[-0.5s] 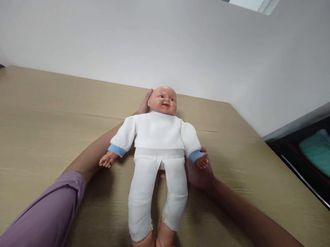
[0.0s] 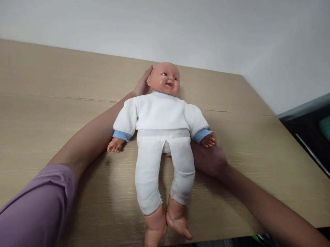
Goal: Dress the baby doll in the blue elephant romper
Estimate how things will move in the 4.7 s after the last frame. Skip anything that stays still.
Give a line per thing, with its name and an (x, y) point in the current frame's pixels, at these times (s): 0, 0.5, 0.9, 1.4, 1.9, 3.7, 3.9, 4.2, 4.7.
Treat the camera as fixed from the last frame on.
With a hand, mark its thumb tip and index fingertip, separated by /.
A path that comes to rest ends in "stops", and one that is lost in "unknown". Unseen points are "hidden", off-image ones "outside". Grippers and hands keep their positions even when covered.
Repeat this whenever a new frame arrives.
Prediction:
blue elephant romper: hidden hidden hidden hidden hidden hidden outside (168, 222) (167, 213)
left hand: (153, 66)/(171, 79) (152, 69)/(167, 81) (155, 69)/(170, 83) (155, 72)/(169, 83) (157, 73)/(169, 85) outside outside outside/(148, 235) (159, 221)/(153, 207)

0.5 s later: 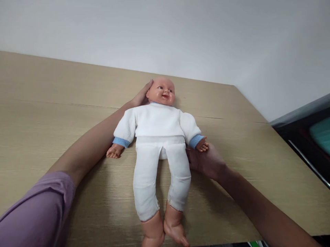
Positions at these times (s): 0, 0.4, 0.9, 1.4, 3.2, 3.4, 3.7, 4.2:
baby doll in white clothes: (160, 137) (161, 137) (160, 136) (160, 137) outside stops
blue elephant romper: hidden hidden hidden hidden hidden outside (165, 231) (165, 222)
left hand: (151, 80)/(165, 90) (153, 80)/(167, 92) (154, 82)/(166, 92) (155, 83)/(166, 94) outside outside outside/(144, 246) (156, 229)/(150, 215)
right hand: (193, 136)/(181, 148) (202, 127)/(189, 140) (204, 131)/(208, 142) (204, 128)/(203, 121) outside outside outside/(170, 216) (170, 222)/(168, 208)

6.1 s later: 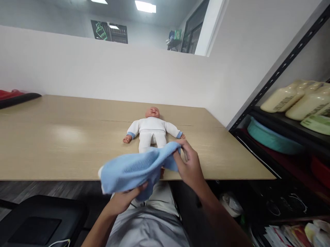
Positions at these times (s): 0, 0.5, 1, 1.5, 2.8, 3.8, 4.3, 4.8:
blue elephant romper: (138, 172) (142, 163) (203, 176) (154, 172) (158, 167) (165, 180) (153, 163) (155, 165)
right hand: (173, 149)/(169, 148) (164, 141)/(162, 143) (208, 135)/(212, 145) (178, 154)/(171, 146) (160, 127)/(155, 129) (160, 167)/(156, 159) (160, 167)/(153, 154) (162, 151)/(156, 152)

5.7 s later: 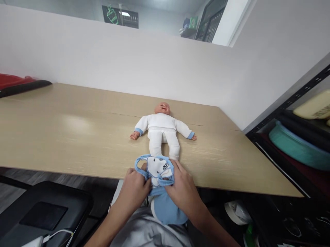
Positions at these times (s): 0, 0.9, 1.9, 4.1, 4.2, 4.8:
blue elephant romper: (162, 187) (164, 176) (166, 167) (165, 160) (165, 158) (168, 160)
left hand: (150, 175)/(154, 169) (155, 166)/(152, 157) (166, 153)/(168, 139) (166, 153)/(168, 149) (163, 159)/(166, 152) (173, 163)/(171, 158)
right hand: (168, 179)/(163, 164) (164, 169)/(162, 156) (166, 143)/(160, 143) (175, 166)/(171, 163) (176, 159)/(171, 158) (176, 163)/(176, 154)

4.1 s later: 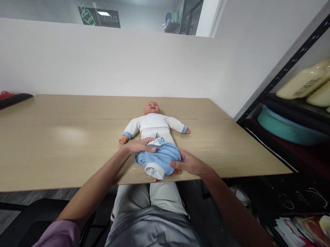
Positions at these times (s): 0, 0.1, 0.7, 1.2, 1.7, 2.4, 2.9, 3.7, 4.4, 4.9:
blue elephant romper: (159, 159) (159, 157) (162, 158) (173, 163) (171, 162) (164, 159) (162, 157) (164, 152) (158, 139) (158, 135)
left hand: (158, 152)/(162, 147) (156, 158)/(160, 151) (166, 160)/(166, 155) (172, 163)/(170, 155) (172, 164)/(178, 149) (164, 162)/(173, 150) (171, 154)/(170, 151) (158, 158)/(151, 152) (149, 128)/(149, 133) (146, 121)/(147, 123)
right hand: (168, 164)/(166, 161) (169, 156)/(165, 156) (171, 160)/(170, 151) (176, 168)/(177, 162) (177, 169)/(178, 161) (176, 163)/(178, 153) unknown

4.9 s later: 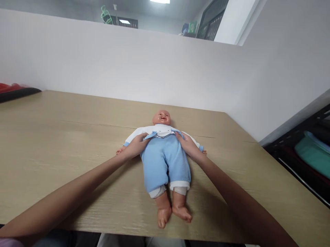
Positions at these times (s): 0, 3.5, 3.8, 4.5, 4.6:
left hand: (153, 137)/(153, 140) (146, 141)/(151, 137) (147, 144)/(146, 144) (147, 138)/(146, 141) (149, 136)/(148, 140)
right hand: (174, 132)/(171, 134) (189, 148)/(184, 146) (187, 152)/(183, 151) (168, 122)/(170, 125) (156, 121)/(157, 122)

